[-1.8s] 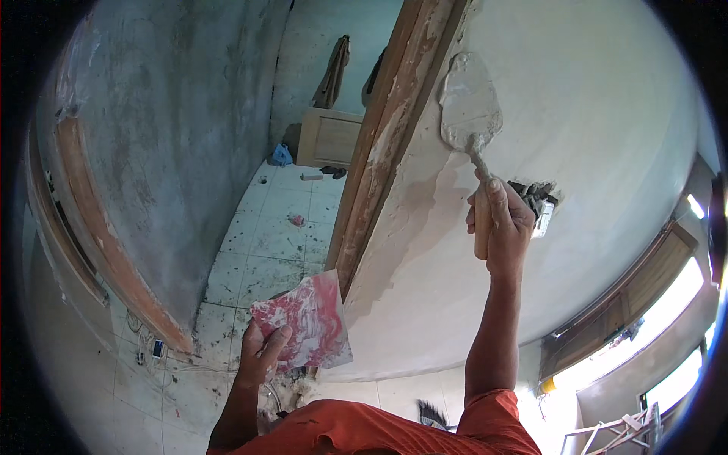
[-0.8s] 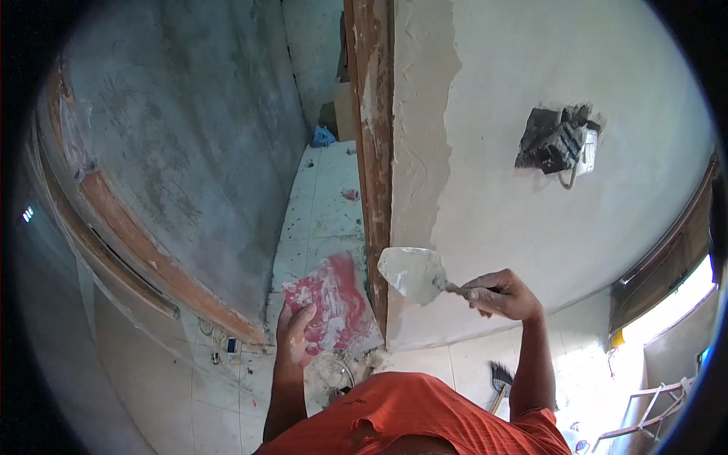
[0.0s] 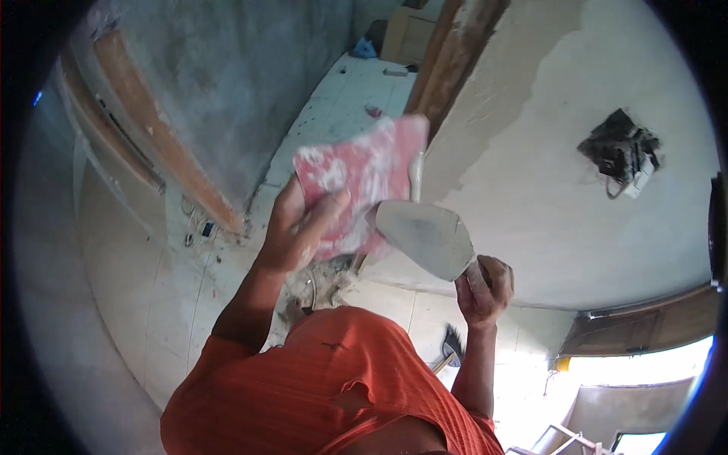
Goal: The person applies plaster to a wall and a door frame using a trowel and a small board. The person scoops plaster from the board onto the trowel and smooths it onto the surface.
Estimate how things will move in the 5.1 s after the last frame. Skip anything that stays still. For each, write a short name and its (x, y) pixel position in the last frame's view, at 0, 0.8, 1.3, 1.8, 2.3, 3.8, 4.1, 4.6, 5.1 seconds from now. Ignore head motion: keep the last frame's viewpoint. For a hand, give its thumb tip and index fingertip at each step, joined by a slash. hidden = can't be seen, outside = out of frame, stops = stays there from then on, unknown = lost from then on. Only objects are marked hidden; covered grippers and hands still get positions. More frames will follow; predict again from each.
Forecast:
metal trowel with wooden handle: (435, 245) (621, 22) (633, 34) (446, 220) (397, 291) (272, 406) (243, 377) (281, 413) hidden
small red plaster-stained board: (358, 188) (366, 213) (365, 212) (337, 216) (281, 175) (241, 236) (249, 247) (241, 246) (234, 234)
left hand: (341, 195)/(341, 159) (344, 215)/(348, 183) (344, 214)/(348, 183) (317, 215)/(316, 184) (264, 180)/(272, 170) (237, 222)/(244, 228) (243, 240)/(250, 243) (232, 249)/(240, 245) (227, 235)/(232, 235)
right hand: (461, 269)/(468, 261) (641, 96)/(615, 85) (660, 109)/(631, 102) (483, 259)/(479, 257) (413, 318)/(413, 325) (262, 398)/(262, 400) (233, 396)/(227, 395) (273, 408)/(260, 409) (268, 395)/(261, 398)

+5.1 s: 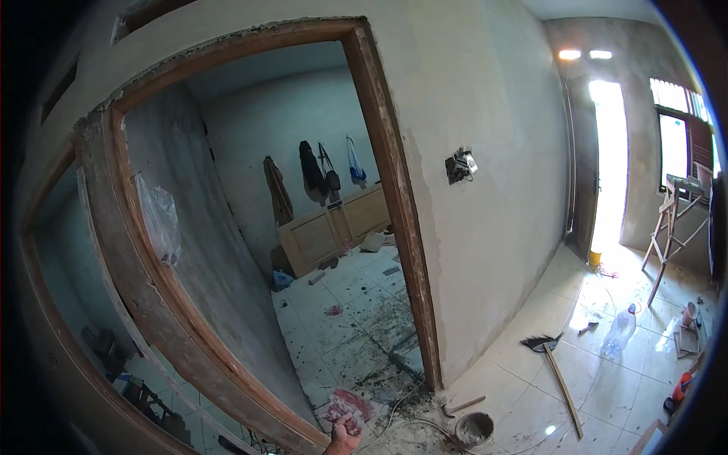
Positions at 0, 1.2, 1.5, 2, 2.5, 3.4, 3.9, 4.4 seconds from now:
metal trowel with wooden handle: hidden outside outside (476, 431) (469, 432) (517, 355) (513, 317) (497, 316)
small red plaster-stained board: (347, 411) (336, 418) (346, 427) outside (380, 449) (484, 344) (463, 314) (397, 310)
left hand: (343, 416)/(346, 413) (332, 416)/(336, 414) (339, 428)/(341, 427) (346, 453)/outside (377, 447)/(376, 450) (471, 342)/(477, 343) (449, 308)/(457, 308) (385, 314)/(392, 311)
right hand: outside outside outside (472, 438)/(469, 446) (466, 435)/(467, 441) (517, 373)/(521, 361) (530, 329)/(514, 342) (510, 330)/(502, 339)

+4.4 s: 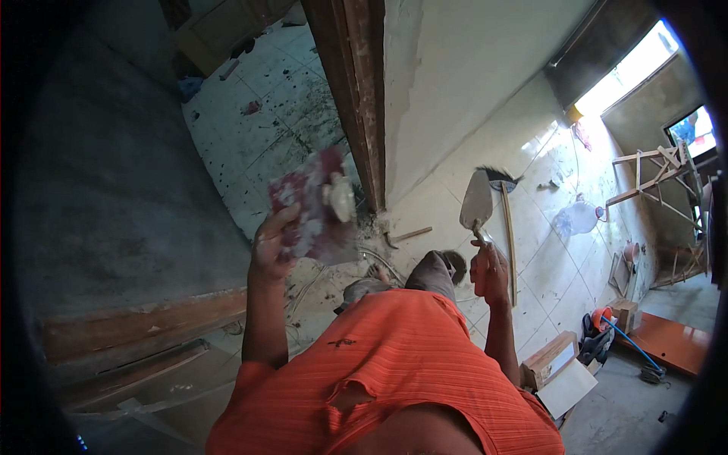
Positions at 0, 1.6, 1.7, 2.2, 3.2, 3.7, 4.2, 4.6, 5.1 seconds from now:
metal trowel with wooden handle: (478, 208) hidden hidden hidden (468, 81) (458, 21) (444, 23) (476, 70) hidden
small red plaster-stained board: (314, 210) (385, 144) (379, 148) (368, 148) (393, 119) (443, 102) (461, 72) (414, 84) (409, 93)
left hand: (291, 234)/(304, 208) (372, 154)/(367, 144) (367, 162)/(360, 153) (357, 164)/(346, 151) (377, 128)/(368, 116) (432, 112)/(417, 90) (440, 85)/(417, 52) (399, 108)/(383, 88) (397, 102)/(384, 85)

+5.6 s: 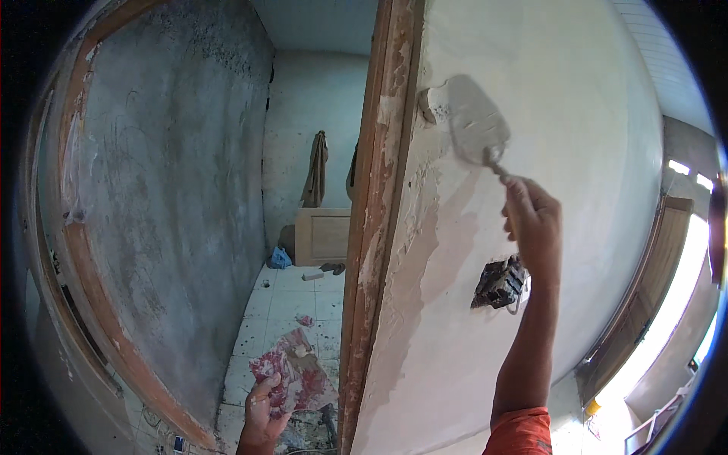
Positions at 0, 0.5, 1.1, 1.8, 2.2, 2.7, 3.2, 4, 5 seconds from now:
metal trowel with wooden handle: (481, 133) (439, 123) (402, 267) (417, 152) (375, 318) (339, 382) (370, 367) (443, 103) (430, 103)
small red plaster-stained board: (292, 374) (293, 374) (289, 378) (292, 378) (285, 379) (294, 387) (262, 337) (314, 356) (287, 338)
left hand: (275, 377)/(282, 367) (274, 379)/(279, 364) (272, 383)/(277, 369) (276, 380)/(279, 366) (267, 380)/(271, 372) (275, 384)/(281, 372) (253, 341)/(256, 329) (301, 363)/(303, 346) (274, 342)/(270, 323)
right hand: (515, 180)/(504, 185) (502, 140)/(488, 154) (457, 295)/(455, 288) (482, 176)/(477, 176) (420, 341)/(424, 333) (383, 383)/(379, 395) (405, 390)/(399, 373) (477, 158)/(473, 155) (491, 121)/(487, 131)

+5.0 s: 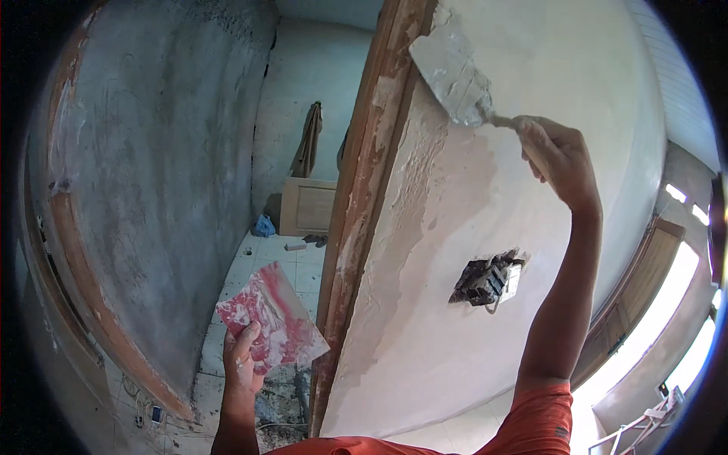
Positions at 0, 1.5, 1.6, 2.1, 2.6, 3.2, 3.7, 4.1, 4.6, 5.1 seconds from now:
metal trowel with wooden handle: (461, 89) (356, 335) (351, 326) (450, 114) (495, 48) (488, 20) (451, 91) (397, 218) (327, 310) (369, 311)
small red plaster-stained board: (271, 321) (262, 300) (268, 293) (289, 311) (291, 307) (290, 309) (289, 312) (291, 314) (301, 321) (273, 268)
left hand: (256, 326)/(253, 303) (252, 299)/(255, 288) (256, 299)/(258, 287) (277, 318)/(284, 301) (278, 314)/(277, 296) (278, 314)/(277, 296) (276, 317)/(274, 301) (277, 317)/(274, 301) (280, 304)/(287, 298) (263, 270)/(264, 260)
right hand: (524, 123)/(514, 131) (381, 358)/(385, 347) (381, 340)/(382, 335) (458, 190)/(471, 175) (536, 84)/(531, 88) (533, 39)/(524, 54) (501, 117)/(497, 123) (450, 238)/(447, 233) (373, 318)/(366, 326) (392, 330)/(395, 321)

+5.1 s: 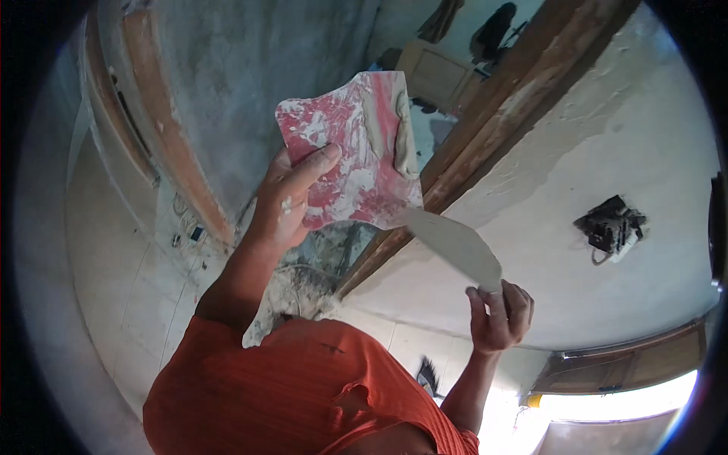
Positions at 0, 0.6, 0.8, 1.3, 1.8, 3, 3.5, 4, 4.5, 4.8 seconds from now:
metal trowel with wooden handle: (464, 250) hidden hidden hidden hidden (419, 225) (461, 232) (586, 160) hidden hidden
small red plaster-stained board: (353, 151) (404, 163) (407, 162) (395, 164) (362, 126) (379, 208) (347, 125) (432, 150) (407, 135) (408, 134)
left hand: (334, 152)/(342, 135) (378, 177)/(396, 141) (379, 172)/(388, 138) (368, 171)/(369, 146) (337, 130)/(341, 110) (361, 184)/(381, 174) (328, 125)/(341, 107) (407, 155)/(426, 132) (387, 133)/(395, 112) (385, 136)/(392, 115)

